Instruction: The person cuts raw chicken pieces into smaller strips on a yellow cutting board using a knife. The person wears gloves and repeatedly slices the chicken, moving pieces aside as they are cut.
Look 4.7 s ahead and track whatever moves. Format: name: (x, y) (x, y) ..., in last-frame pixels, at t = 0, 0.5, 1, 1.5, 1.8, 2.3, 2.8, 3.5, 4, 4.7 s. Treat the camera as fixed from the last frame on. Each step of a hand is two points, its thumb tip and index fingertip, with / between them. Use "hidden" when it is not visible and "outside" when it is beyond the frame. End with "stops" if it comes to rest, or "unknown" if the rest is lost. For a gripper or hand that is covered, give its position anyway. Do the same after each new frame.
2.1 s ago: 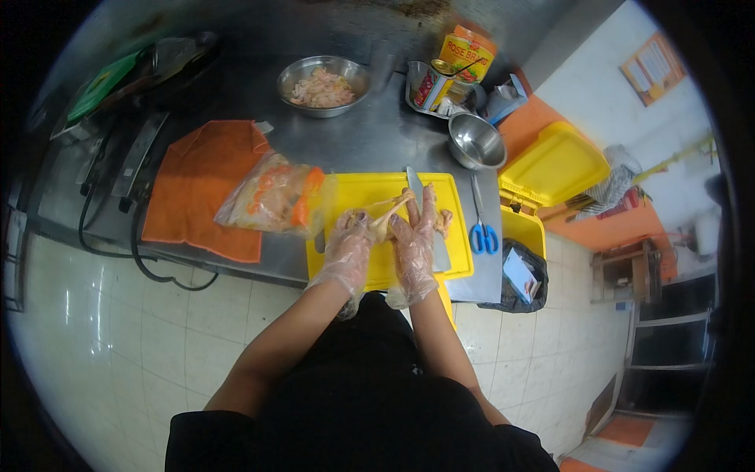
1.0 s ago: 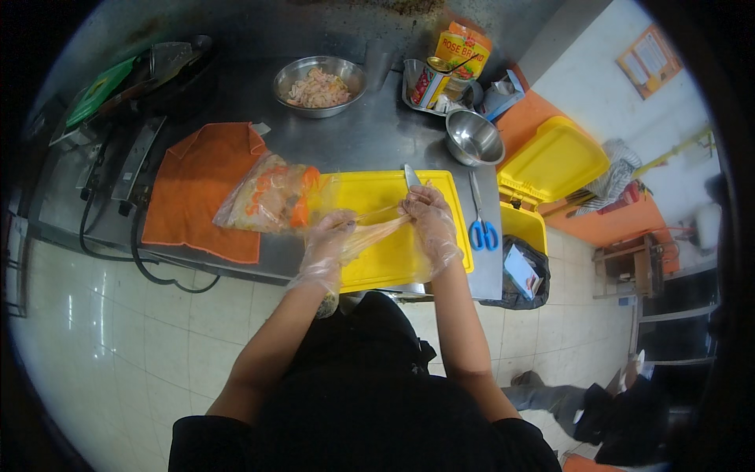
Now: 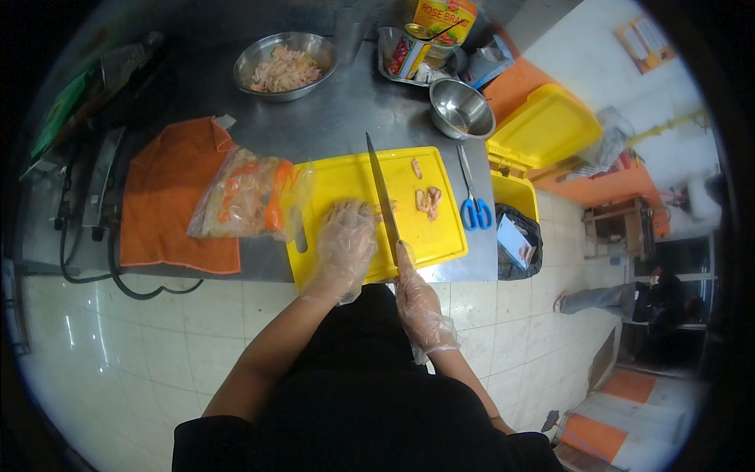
large knife with yellow handle: (393, 234) (378, 204) (376, 169) (380, 194) (389, 206) (380, 178) (416, 199) (382, 163) (406, 215) (422, 167)
raw chicken piece with skin: (368, 215) (363, 213) (360, 212) (361, 208) (360, 208) (353, 206) (363, 217) (353, 223) (345, 228) (367, 220)
left hand: (369, 234)/(371, 214) (375, 231)/(377, 214) (370, 231)/(368, 211) (365, 227)/(369, 215) (366, 226)/(371, 215) (365, 229)/(369, 214) (370, 213)/(362, 201) (368, 215)/(363, 204) (334, 167)/(333, 171) (361, 204)/(362, 207)
right hand: (398, 283)/(398, 245) (387, 263)/(385, 223) (388, 203)/(388, 169) (386, 241)/(384, 205) (394, 249)/(394, 209) (382, 220)/(384, 184) (413, 232)/(419, 198) (379, 202)/(380, 168) (401, 243)/(405, 214) (388, 212)/(394, 198)

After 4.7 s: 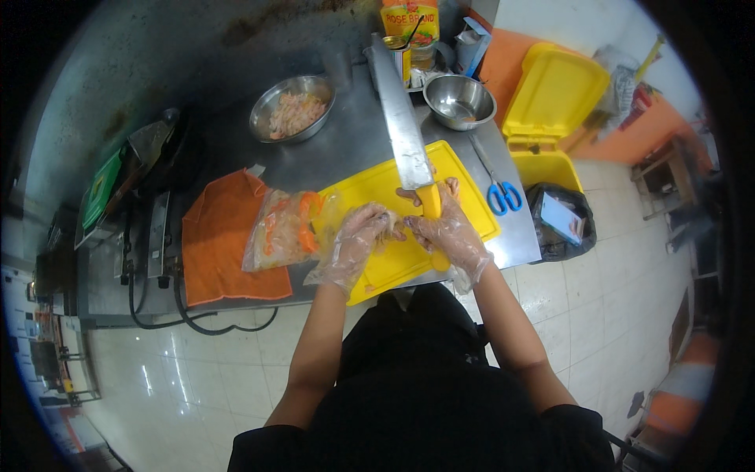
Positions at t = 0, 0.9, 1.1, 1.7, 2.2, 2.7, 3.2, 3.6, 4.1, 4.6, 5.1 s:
large knife with yellow handle: (414, 165) (456, 205) (449, 220) (434, 227) (423, 185) (432, 182) (428, 181) (437, 171) (420, 244) (432, 248) (424, 236)
raw chicken piece with skin: (393, 228) (387, 230) (400, 222) (390, 220) (404, 225) (408, 223) (407, 223) (409, 220) (394, 227) stops
left hand: (384, 215)/(387, 217) (381, 235)/(370, 234) (398, 228)/(385, 219) (389, 217)/(388, 213) (402, 224)/(398, 207) (400, 229)/(398, 210) (402, 227)/(398, 208) (401, 223)/(402, 210) (397, 232)/(395, 225) (409, 232)/(402, 227) (406, 234)/(407, 232)
right hand: (406, 215)/(411, 201) (463, 236)/(474, 227) (455, 245)/(467, 239) (438, 269)/(442, 264) (409, 219)/(415, 212) (415, 216)/(418, 207) (411, 221)/(417, 209) (425, 204)/(429, 194) (428, 272)/(436, 282) (440, 274)/(450, 283) (430, 262)/(443, 267)

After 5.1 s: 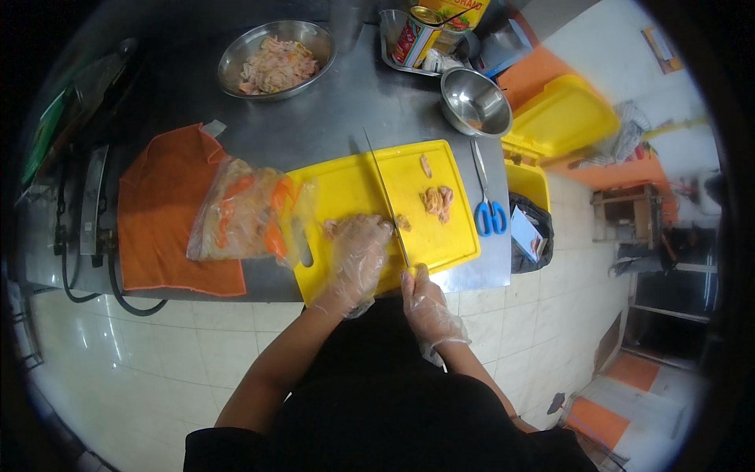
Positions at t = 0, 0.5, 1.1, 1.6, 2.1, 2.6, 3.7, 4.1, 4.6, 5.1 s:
large knife with yellow handle: (399, 240) (415, 175) (442, 212) (635, 244) (441, 218) (427, 241) (389, 188) (375, 180) (409, 171) (455, 142)
raw chicken piece with skin: (372, 225) (374, 231) (377, 243) (383, 248) (352, 256) (353, 241) (377, 248) (377, 248) (384, 253) (408, 210)
left hand: (381, 235)/(382, 232) (384, 236)/(386, 228) (369, 220)/(371, 214) (372, 218)/(373, 212) (332, 215)/(329, 202) (350, 257)/(348, 241) (358, 244)/(359, 233) (362, 232)/(357, 220) (360, 229)/(359, 217) (372, 199)/(379, 188)
right hand: (403, 271)/(412, 275) (405, 200)/(415, 197) (437, 235)/(449, 229) (601, 252)/(608, 251) (425, 249)/(433, 237) (422, 268)/(421, 281) (389, 220)/(397, 204) (379, 222)/(386, 216) (401, 217)/(402, 220) (432, 189)/(438, 184)

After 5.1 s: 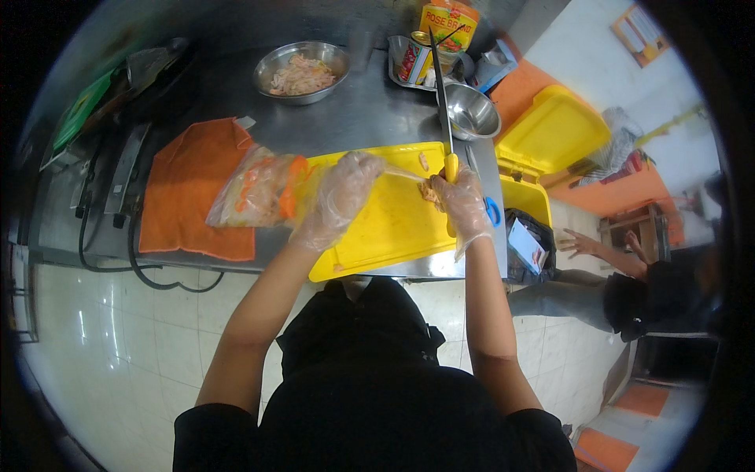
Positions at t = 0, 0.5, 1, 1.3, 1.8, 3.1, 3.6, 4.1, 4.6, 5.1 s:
large knife with yellow handle: (447, 139) (430, 207) (414, 226) (427, 224) (413, 243) (421, 259) (409, 231) (421, 251) (422, 182) (428, 245)
raw chicken piece with skin: (399, 172) (393, 207) (394, 210) (406, 220) stops
left hand: (374, 181)/(380, 172) (369, 236)/(380, 222) (378, 229)/(386, 213) (366, 228)/(368, 217) (391, 232)/(398, 219) (405, 264)/(412, 251) (403, 258)/(409, 243) (395, 249)/(400, 231) (390, 227)/(389, 208) (381, 203)/(380, 201)
right hand: (428, 180)/(434, 178) (427, 235)/(436, 227) (420, 245)/(424, 263) (432, 244)/(440, 257) (423, 266)/(427, 275) (430, 280)/(432, 294) (422, 259)/(424, 272) (434, 287)/(430, 274) (424, 215)/(430, 207) (435, 258)/(427, 282)

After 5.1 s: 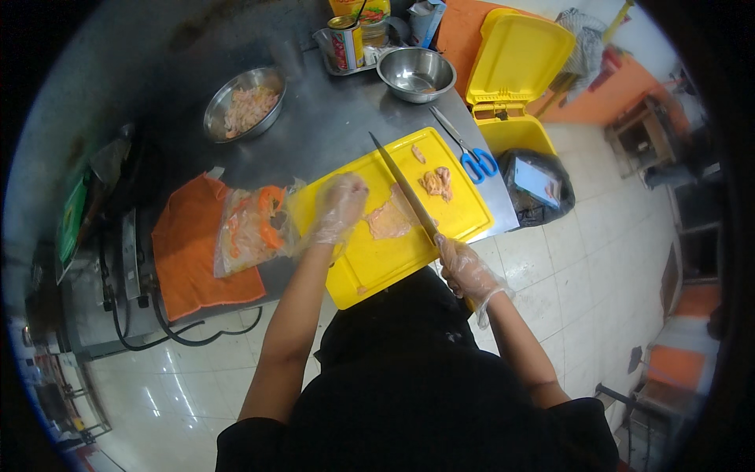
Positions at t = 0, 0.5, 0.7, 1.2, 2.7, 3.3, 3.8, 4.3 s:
large knife with yellow handle: (426, 222) (433, 226) (413, 247) (387, 224) (450, 210) (431, 237) (431, 222) (479, 213)
raw chicken piece with skin: (393, 215) (393, 215) (393, 215) (393, 215) (406, 209) (391, 217) (353, 225) (250, 112)
small pile of cut chicken strips: (436, 183) (436, 183) (436, 183) (436, 183) (417, 198) (393, 217) (349, 223) (235, 103)
left hand: (368, 197)/(366, 195) (372, 214)/(365, 200) (362, 229)/(356, 217) (381, 243)/(385, 229) (395, 217)/(381, 199) (381, 203)/(351, 191) (314, 210)/(327, 210) (201, 71)/(214, 83)
right hand: (435, 233)/(439, 259) (441, 245)/(442, 265) (427, 267)/(433, 284) (410, 256)/(419, 266) (470, 219)/(475, 245) (452, 243)/(459, 274) (443, 244)/(443, 259) (491, 233)/(489, 262)

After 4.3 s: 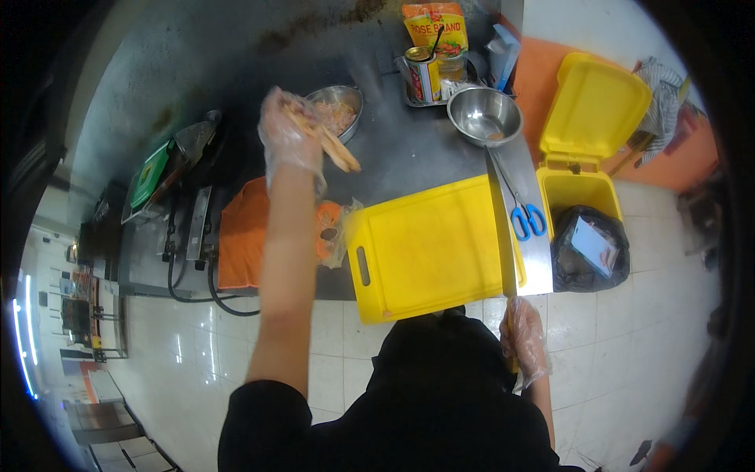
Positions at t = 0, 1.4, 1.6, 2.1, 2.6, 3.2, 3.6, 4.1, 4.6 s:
large knife with yellow handle: (510, 271) (370, 233) stops
clear and orange plastic bag of chicken: (330, 231) (313, 234) stops
small pile of cut chicken strips: (309, 122) (325, 123) stops
left hand: (276, 93)/(287, 106) (300, 252)/(286, 233) (308, 252)/(290, 233) (302, 241)/(291, 231) (303, 243)/(299, 239) (303, 245)/(298, 235) (338, 249)/(322, 235) (312, 229)/(307, 220) (333, 237)/(317, 222)
right hand: (516, 294)/(509, 321) (325, 232)/(321, 224) (319, 239)/(313, 224) (317, 243)/(309, 227) (312, 253)/(309, 231) (314, 253)/(311, 232) (346, 232)/(342, 217) (329, 227)/(323, 216) (341, 231)/(342, 219)

